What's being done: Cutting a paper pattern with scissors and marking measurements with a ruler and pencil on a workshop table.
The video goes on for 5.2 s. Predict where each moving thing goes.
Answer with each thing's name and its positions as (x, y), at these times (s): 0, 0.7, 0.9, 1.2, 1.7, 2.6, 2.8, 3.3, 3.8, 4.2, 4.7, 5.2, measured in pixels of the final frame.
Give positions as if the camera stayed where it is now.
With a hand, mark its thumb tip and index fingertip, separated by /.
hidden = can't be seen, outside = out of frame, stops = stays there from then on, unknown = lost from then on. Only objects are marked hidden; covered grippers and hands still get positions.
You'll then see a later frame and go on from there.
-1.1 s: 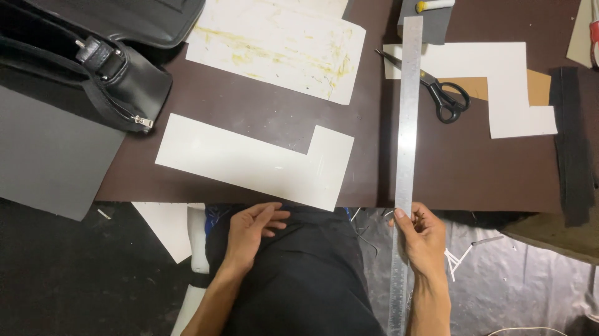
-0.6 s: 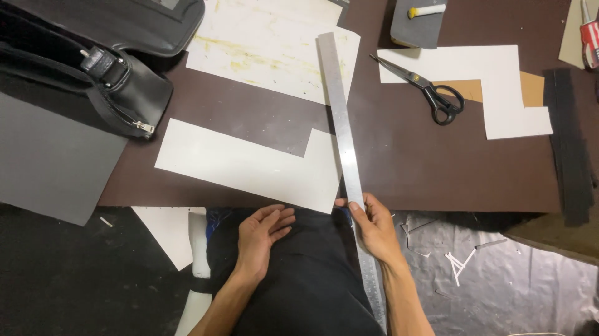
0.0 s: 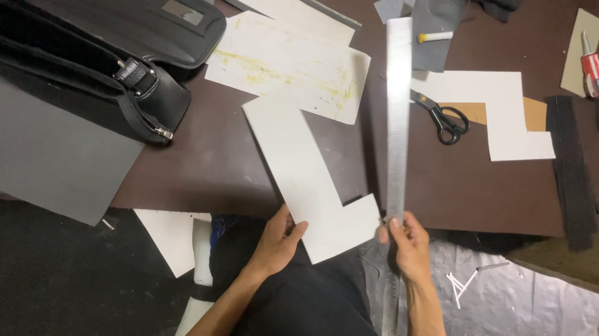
L-shaped white paper pattern: (305, 179) (242, 189) (218, 201) stops
long steel ruler: (396, 177) (345, 203) (335, 206) (328, 208) (332, 204) stops
left hand: (305, 222)/(307, 209) (215, 189)/(183, 192) (281, 180)/(271, 149) (275, 178)/(282, 157) (305, 164)/(304, 141) (307, 161)/(306, 139) (307, 160)/(306, 139) (307, 160)/(307, 139) (322, 159)/(308, 138) stops
right hand: (392, 220)/(387, 228) (361, 242)/(356, 258) (354, 243)/(349, 260) (349, 243)/(349, 266) (355, 238)/(355, 259) (358, 236)/(359, 256) stops

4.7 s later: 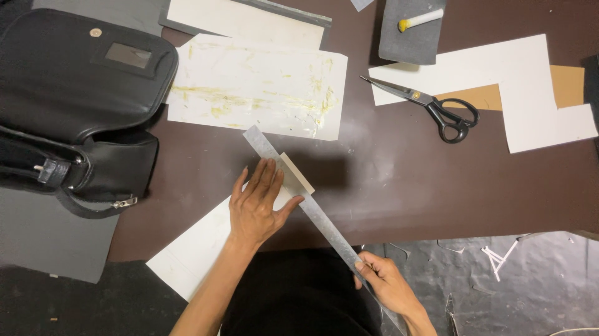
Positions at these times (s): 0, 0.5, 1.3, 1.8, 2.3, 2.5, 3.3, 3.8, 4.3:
right hand: (356, 262)/(361, 283) (355, 263)/(360, 283) (360, 263)/(364, 272) (359, 259)/(371, 273) (359, 259)/(369, 272) (358, 259)/(370, 273) (407, 219)/(389, 233) (303, 148)/(300, 144) (299, 145)/(293, 142)

